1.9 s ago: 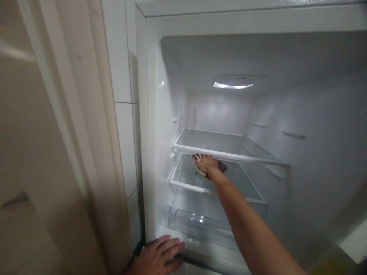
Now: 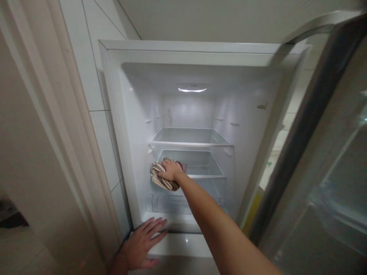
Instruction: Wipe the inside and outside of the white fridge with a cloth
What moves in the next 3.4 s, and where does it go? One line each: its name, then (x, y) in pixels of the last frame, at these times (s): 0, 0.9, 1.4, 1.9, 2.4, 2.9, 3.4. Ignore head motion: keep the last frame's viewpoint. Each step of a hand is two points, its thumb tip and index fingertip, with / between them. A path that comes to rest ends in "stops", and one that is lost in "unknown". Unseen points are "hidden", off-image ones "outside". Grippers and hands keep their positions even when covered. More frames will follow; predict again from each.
striped gray-brown cloth: (166, 175) (184, 138) (174, 133) (172, 138) (169, 145) (169, 141) (89, 24)
left hand: (153, 263)/(167, 233) (155, 250)/(169, 234) unknown
right hand: (157, 174)/(160, 166) (172, 137)/(177, 131) (163, 131)/(168, 128) unknown

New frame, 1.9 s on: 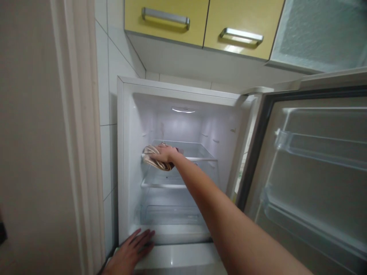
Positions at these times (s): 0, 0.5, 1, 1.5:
striped gray-brown cloth: (164, 150) (162, 157) (162, 153) (122, 76)

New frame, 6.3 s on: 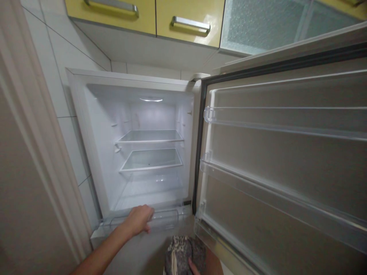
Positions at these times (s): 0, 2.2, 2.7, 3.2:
clear plastic fridge drawer: (146, 219) (150, 164) stops

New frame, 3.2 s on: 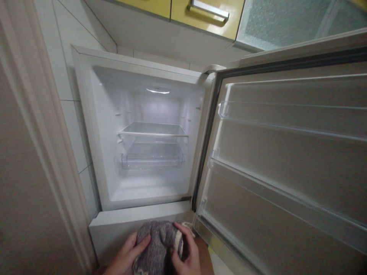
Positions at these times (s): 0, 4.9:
striped gray-brown cloth: (159, 247) (127, 207)
left hand: (149, 233)/(155, 237) (140, 204)/(137, 191)

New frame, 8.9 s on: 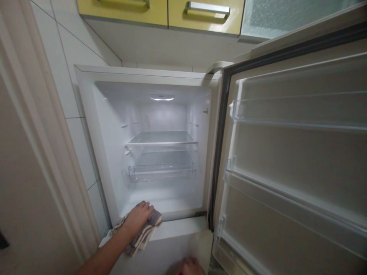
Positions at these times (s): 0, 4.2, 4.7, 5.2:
striped gray-brown cloth: (139, 228) (165, 239) stops
left hand: (143, 215)/(152, 211) (179, 221)/(178, 225) stops

